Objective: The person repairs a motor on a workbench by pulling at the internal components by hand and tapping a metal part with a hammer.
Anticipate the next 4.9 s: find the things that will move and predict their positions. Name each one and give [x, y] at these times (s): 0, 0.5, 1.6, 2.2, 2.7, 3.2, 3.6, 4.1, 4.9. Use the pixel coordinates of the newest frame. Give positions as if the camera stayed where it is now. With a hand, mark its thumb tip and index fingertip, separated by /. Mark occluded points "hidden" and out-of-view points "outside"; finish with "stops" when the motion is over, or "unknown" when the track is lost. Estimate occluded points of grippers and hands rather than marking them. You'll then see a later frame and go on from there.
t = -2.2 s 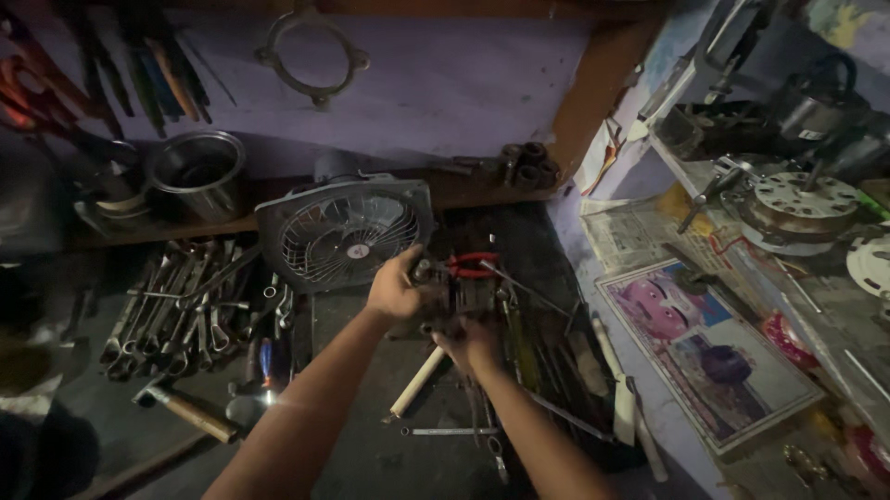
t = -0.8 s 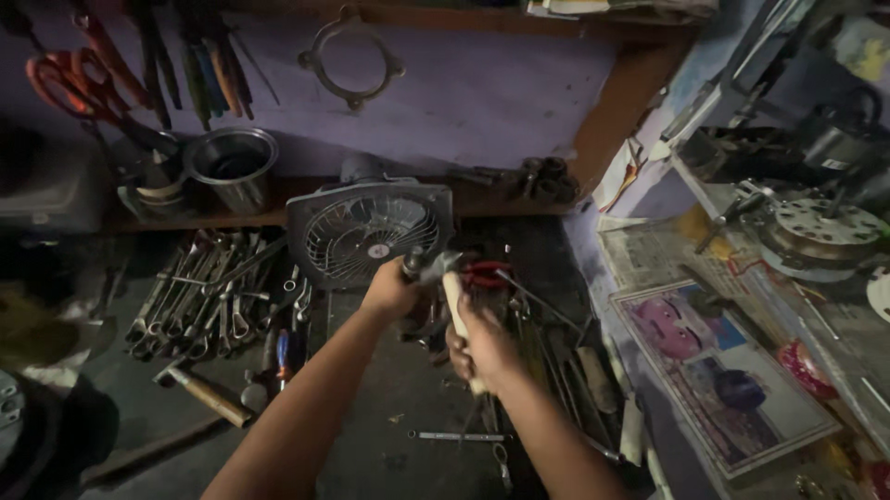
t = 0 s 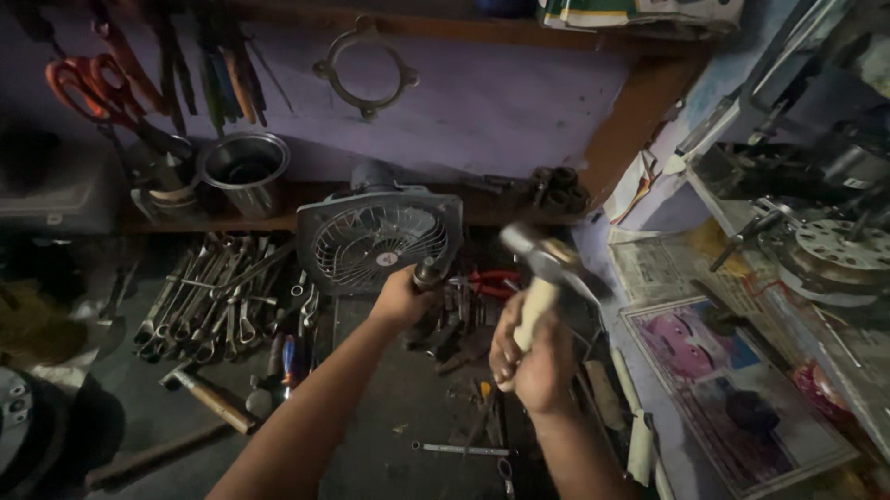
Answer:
hammer with cream handle: [537, 301] [489, 331] [479, 311] [459, 316] [474, 322] [518, 314] [544, 282] [466, 311] [515, 289]
motor rotor with metal shaft: [424, 292] [420, 289] [417, 287] [426, 303] [428, 297] [414, 293] [408, 288] [403, 285] [418, 294]
left hand: [437, 299]/[438, 279] [439, 292]/[431, 279] [426, 295]/[426, 280] [439, 299]/[434, 285] [436, 296]/[431, 284] [424, 292]/[419, 279] [417, 288]/[411, 275] [411, 288]/[407, 276] [428, 318]/[401, 257]
right hand: [549, 322]/[512, 326] [500, 338]/[476, 356] [487, 329]/[463, 336] [470, 314]/[455, 332] [486, 310]/[474, 330] [533, 332]/[493, 327] [555, 303]/[517, 297] [474, 316]/[461, 332] [526, 299]/[500, 307]

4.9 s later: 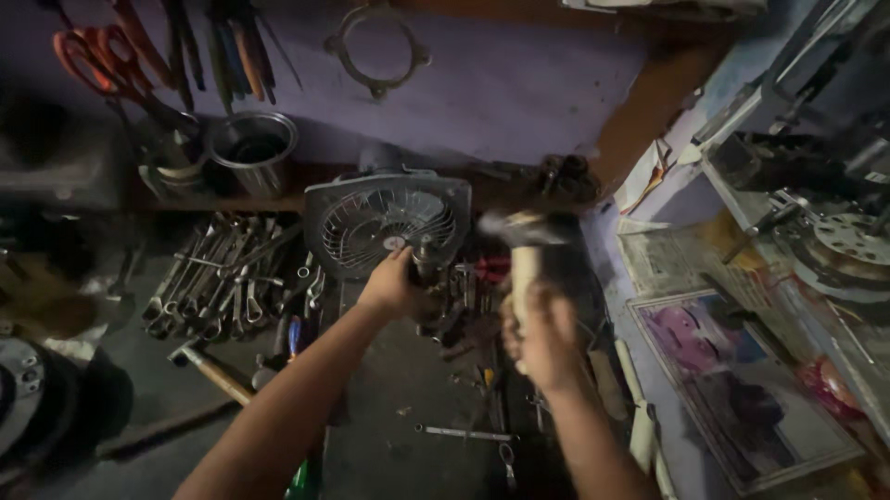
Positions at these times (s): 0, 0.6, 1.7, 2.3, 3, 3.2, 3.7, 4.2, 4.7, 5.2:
hammer with cream handle: [524, 275] [516, 323] [601, 323] [525, 295] [524, 269] [511, 294] [519, 292] [499, 278] [518, 309] [476, 296]
left hand: [434, 302]/[408, 240] [436, 302]/[418, 251] [449, 303]/[435, 261] [430, 281]/[418, 252] [433, 303]/[423, 253] [436, 303]/[422, 245] [438, 299]/[431, 258] [434, 298]/[433, 261] [431, 296]/[427, 262] [442, 297]/[409, 239]
right hand: [536, 286]/[508, 293] [520, 331]/[501, 344] [589, 326]/[552, 309] [531, 306]/[503, 309] [541, 282]/[507, 292] [486, 307]/[477, 314] [525, 304]/[498, 313] [512, 293]/[484, 302] [532, 327]/[501, 335] [483, 298]/[466, 314]

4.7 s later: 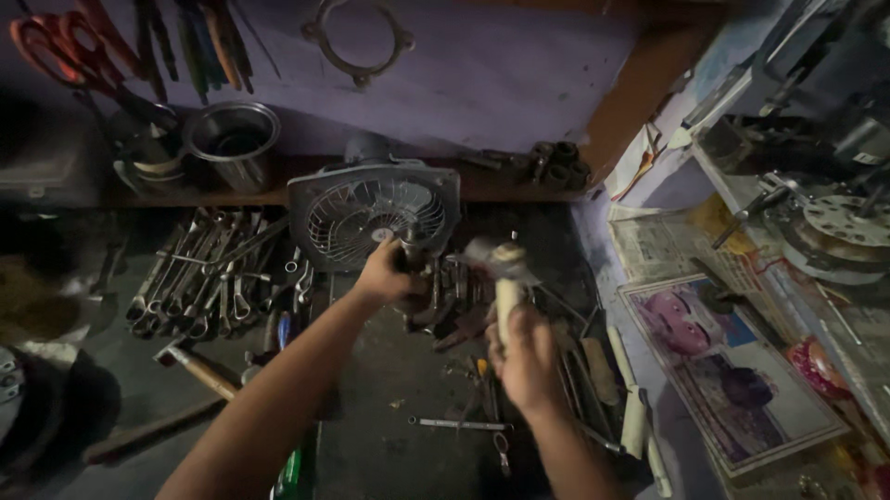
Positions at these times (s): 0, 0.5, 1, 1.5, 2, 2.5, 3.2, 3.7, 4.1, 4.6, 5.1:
hammer with cream handle: [508, 299] [468, 286] [622, 236] [507, 310] [493, 258] [436, 269] [471, 295] [553, 295] [517, 292] [515, 324] [512, 370]
motor rotor with metal shaft: [412, 268] [410, 263] [409, 272] [388, 270] [375, 272] [401, 275] [412, 273] [430, 279] [429, 275] [414, 269] [404, 274]
left hand: [422, 288]/[417, 254] [433, 288]/[397, 231] [426, 296]/[408, 248] [403, 296]/[390, 242] [390, 284]/[376, 257] [417, 297]/[412, 248] [426, 302]/[385, 230] [432, 305]/[422, 247] [444, 293]/[440, 261] [424, 285]/[419, 252] [423, 268]/[403, 241]
right hand: [522, 316]/[492, 325] [473, 288]/[457, 305] [634, 259]/[587, 250] [514, 320]/[497, 335] [510, 280]/[481, 290] [436, 280]/[427, 297] [474, 302]/[472, 312] [536, 295]/[516, 307] [504, 296]/[489, 311] [510, 324]/[495, 340] [499, 381]/[501, 357]

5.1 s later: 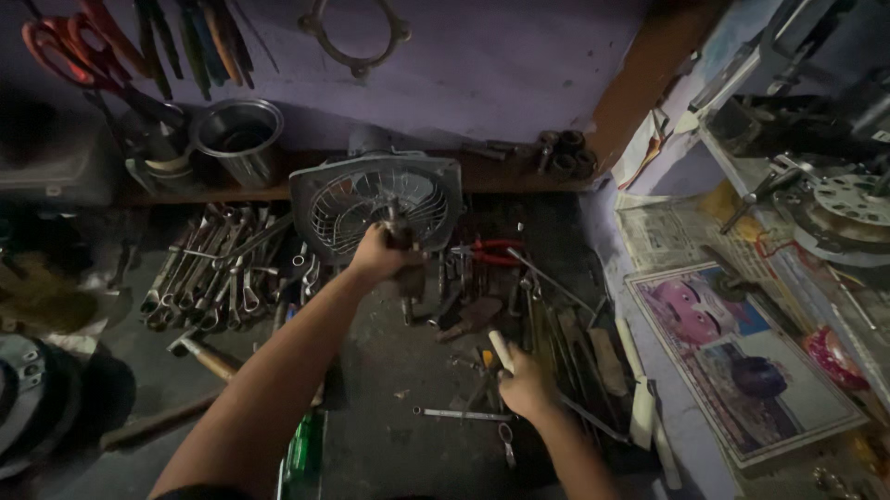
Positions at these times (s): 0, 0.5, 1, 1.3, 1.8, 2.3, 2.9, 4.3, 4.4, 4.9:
hammer with cream handle: [506, 357] [496, 368] [488, 370] stops
motor rotor with metal shaft: [403, 264] [402, 267] [409, 300] [423, 307] [394, 344] [403, 356] [389, 324] [373, 322] stops
brown sandpaper piece: [478, 312] [478, 312] [478, 312] [478, 312] [478, 312] [464, 316] [392, 316] hidden hidden [401, 295]
left hand: [422, 258]/[403, 232] [418, 247]/[399, 230] [393, 261]/[397, 263] [407, 292]/[382, 278] [370, 292]/[351, 264] [399, 373]/[407, 323] [401, 341]/[384, 298] [374, 332]/[351, 296] [374, 346]/[356, 306] [363, 331]/[352, 310]
right hand: [499, 370]/[502, 346] [476, 373]/[489, 333] [432, 343]/[441, 295] [450, 337]/[450, 291] [414, 362]/[411, 326] [474, 321]/[479, 295] [412, 341]/[403, 304] [407, 338]/[378, 289] [402, 339]/[375, 289] [398, 359]/[376, 298]

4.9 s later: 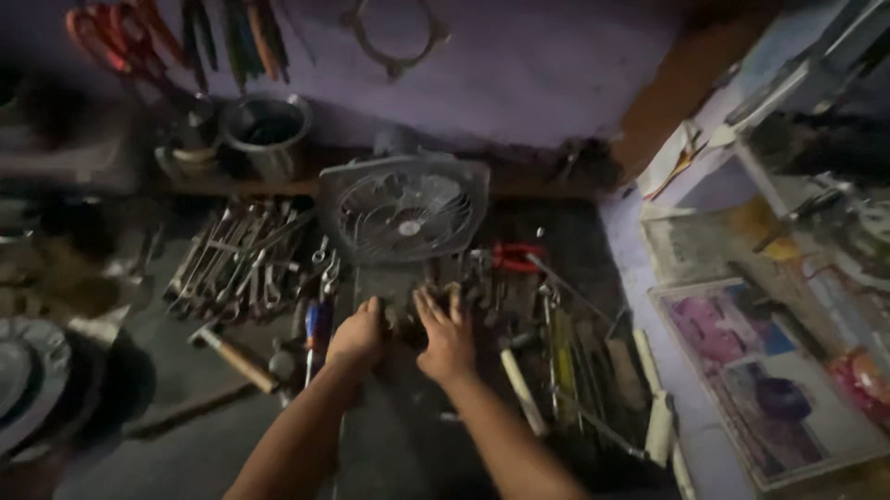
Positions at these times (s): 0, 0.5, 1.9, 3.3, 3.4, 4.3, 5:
motor rotor with metal shaft: [403, 322] [404, 317] [404, 317] [394, 318] [399, 324] [386, 316] [393, 309]
left hand: [390, 331]/[380, 308] [381, 327]/[378, 298] [395, 346]/[388, 298] [400, 332]/[386, 296] [400, 326]/[387, 309] [386, 318]/[376, 287] [391, 328]/[375, 287]
right hand: [425, 361]/[407, 299] [431, 356]/[411, 296] [431, 350]/[422, 298] [413, 348]/[398, 292] [418, 349]/[404, 297] [396, 324]/[399, 291] [400, 309]/[396, 294]

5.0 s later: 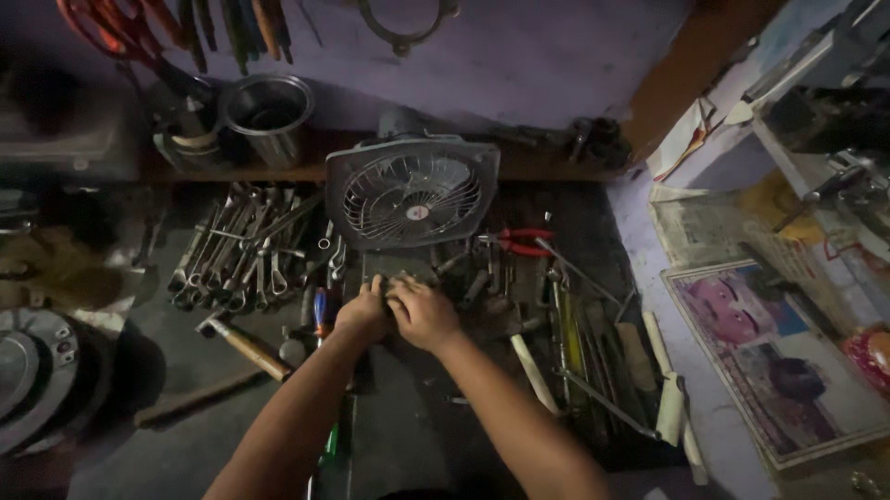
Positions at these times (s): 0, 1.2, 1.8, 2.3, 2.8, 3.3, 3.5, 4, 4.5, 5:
right hand: [401, 296]/[397, 281] [386, 315]/[386, 282] [398, 310]/[398, 273] [389, 315]/[390, 275] [396, 306]/[402, 266] [398, 326]/[403, 274] [405, 323]/[408, 274] [398, 332]/[399, 285] [396, 309]/[402, 270] [392, 317]/[404, 272]

